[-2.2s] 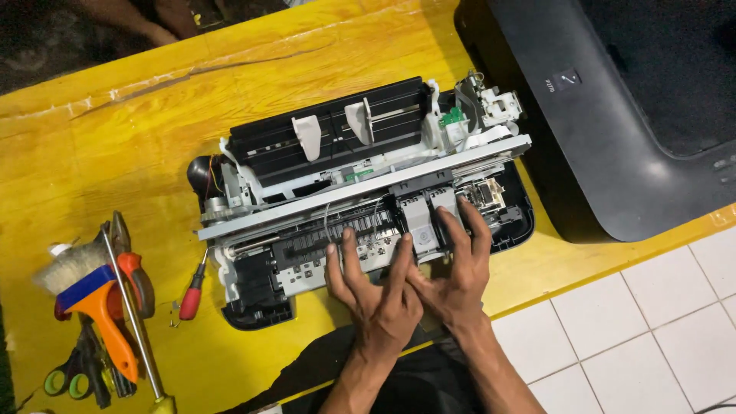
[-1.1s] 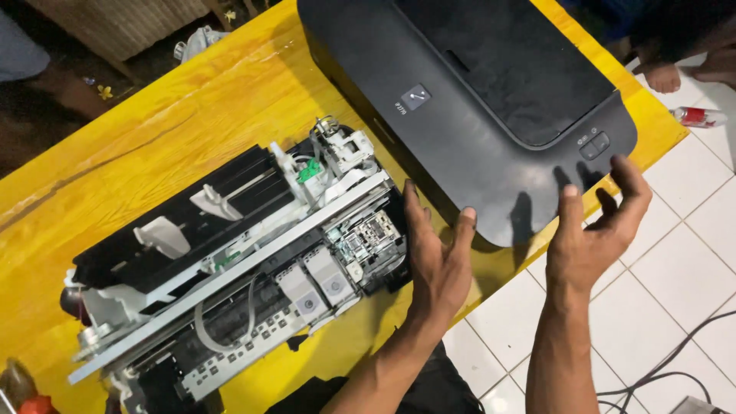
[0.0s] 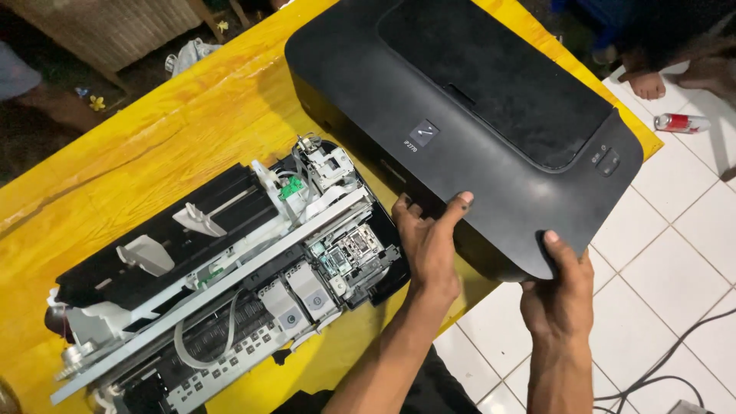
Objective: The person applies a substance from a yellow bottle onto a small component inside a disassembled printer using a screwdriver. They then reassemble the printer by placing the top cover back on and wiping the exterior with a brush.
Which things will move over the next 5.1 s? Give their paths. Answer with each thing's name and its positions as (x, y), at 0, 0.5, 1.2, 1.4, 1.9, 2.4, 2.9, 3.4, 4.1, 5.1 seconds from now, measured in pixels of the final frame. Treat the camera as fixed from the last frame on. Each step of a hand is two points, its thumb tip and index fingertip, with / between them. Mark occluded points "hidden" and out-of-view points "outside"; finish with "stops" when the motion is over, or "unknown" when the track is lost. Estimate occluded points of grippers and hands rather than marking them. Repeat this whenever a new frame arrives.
black printer top cover: (466, 124) (485, 113) (396, 84) (301, 128) (181, 298) (77, 329) (129, 329) (143, 341) (164, 339) (196, 336)
left hand: (465, 193)/(409, 192) (440, 140)/(375, 162) (216, 212)/(234, 203) (54, 328)/(82, 271) outside outside outside outside outside outside
right hand: (549, 235)/(555, 211) (577, 236)/(587, 194) (615, 225)/(601, 136) (550, 222)/(520, 146) (473, 369)/(455, 274) (384, 359)/(375, 321) (403, 340)/(406, 327) (410, 336)/(409, 320) (422, 328)/(413, 290) (421, 322)/(412, 271)

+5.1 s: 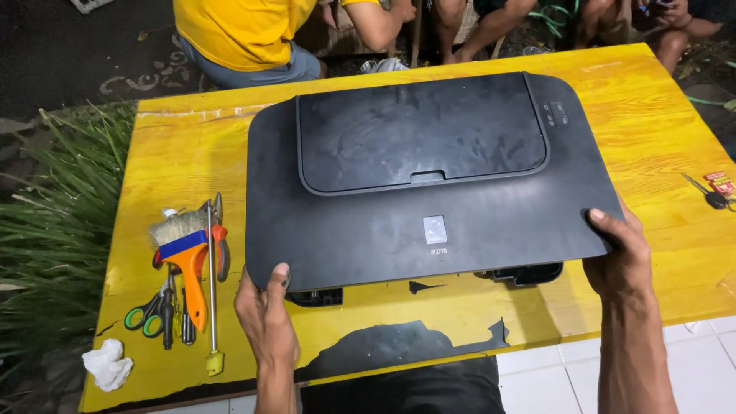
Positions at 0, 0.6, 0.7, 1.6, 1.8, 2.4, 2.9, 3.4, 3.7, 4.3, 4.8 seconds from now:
black printer top cover: (428, 181) (427, 178) (428, 177) (433, 183) (433, 186) (434, 188) (431, 198) (432, 196) (434, 199) (428, 204) (426, 205)
left hand: (280, 268)/(266, 244) (283, 267)/(271, 244) (283, 264)/(271, 242) (293, 266)/(284, 247) (292, 268)/(280, 248) (290, 270)/(281, 249) (285, 281)/(267, 258) (288, 278)/(274, 257) (287, 283)/(271, 259) (295, 287)/(273, 262) (296, 287)/(271, 263)
right hand: (597, 215)/(584, 189) (597, 210)/(583, 179) (600, 212)/(585, 182) (600, 214)/(590, 201) (599, 221)/(587, 205) (602, 227)/(588, 201) (599, 237)/(585, 210) (603, 235)/(589, 214) (605, 237)/(588, 208) (594, 246)/(582, 206) (586, 241)/(575, 197)

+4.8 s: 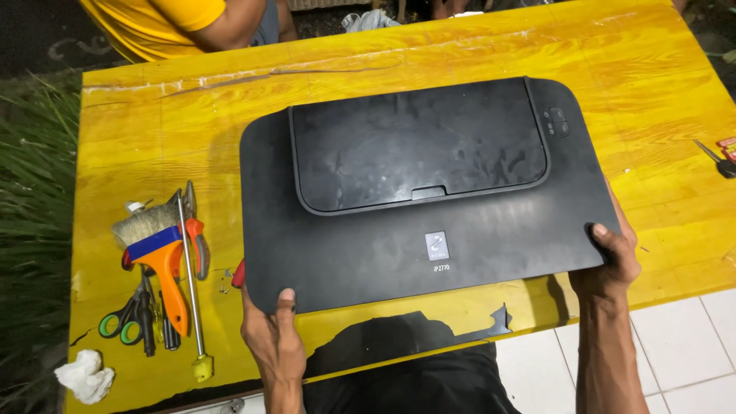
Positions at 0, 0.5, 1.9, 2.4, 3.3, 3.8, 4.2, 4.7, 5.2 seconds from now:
left hand: (284, 292)/(255, 264) (282, 285)/(249, 252) (280, 247)/(265, 228) (285, 250)/(249, 223) (276, 117)/(274, 127) (265, 136)/(276, 144) (272, 140)/(280, 156) (324, 165)/(283, 116) (426, 192)/(432, 132)
right hand: (600, 229)/(587, 177) (596, 228)/(586, 179) (592, 224)/(586, 220) (599, 226)/(608, 255) (548, 92)/(534, 105) (568, 124)/(536, 147) (560, 133)/(546, 160) (556, 155)/(578, 118) (492, 183)/(536, 120)

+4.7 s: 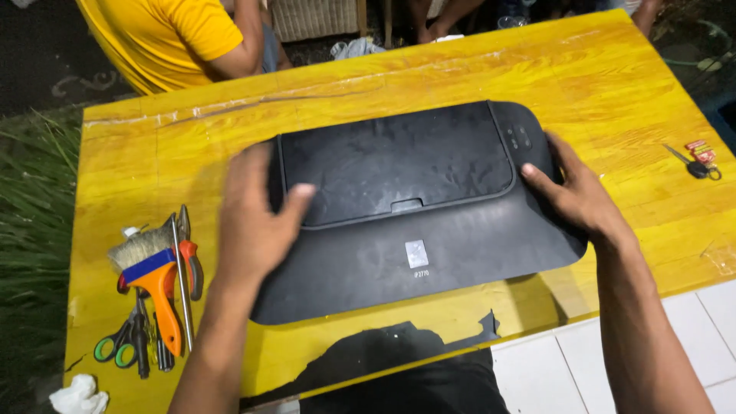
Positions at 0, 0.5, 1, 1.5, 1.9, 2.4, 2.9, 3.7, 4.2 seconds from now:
orange-handled paintbrush: (154, 282) (154, 282) (154, 282) (154, 282) (154, 282) (154, 282) (144, 282) (293, 241) (352, 128)
left hand: (307, 187)/(268, 144) (407, 208)/(409, 152) (406, 150)/(392, 147) (409, 153)/(393, 130) (392, 195)/(391, 172) (182, 318)/(187, 301) (170, 325)/(139, 316) (333, 323)/(270, 318) (405, 245)/(367, 200)
right hand: (526, 168)/(545, 133) (467, 197)/(503, 137) (497, 176)/(545, 122) (517, 174)/(550, 131) (376, 197)/(366, 180) (252, 297)/(254, 277) (177, 359)/(158, 345) (267, 231)/(251, 210) (349, 155)/(343, 95)

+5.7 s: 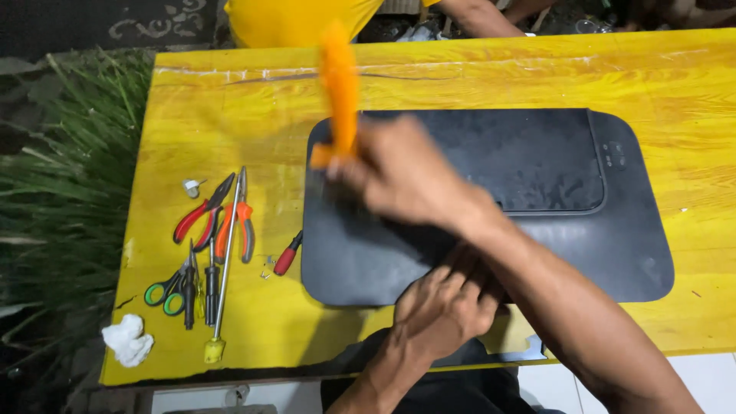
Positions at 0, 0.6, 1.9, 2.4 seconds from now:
orange-handled paintbrush: (338, 127) (434, 253) (609, 209) (589, 198)
left hand: (490, 284)/(491, 283) (380, 388)/(377, 384) (388, 254)/(383, 233) (477, 325)/(456, 238)
right hand: (328, 165)/(333, 164) (435, 280)/(434, 277) (583, 218)/(596, 207) (570, 207)/(576, 190)

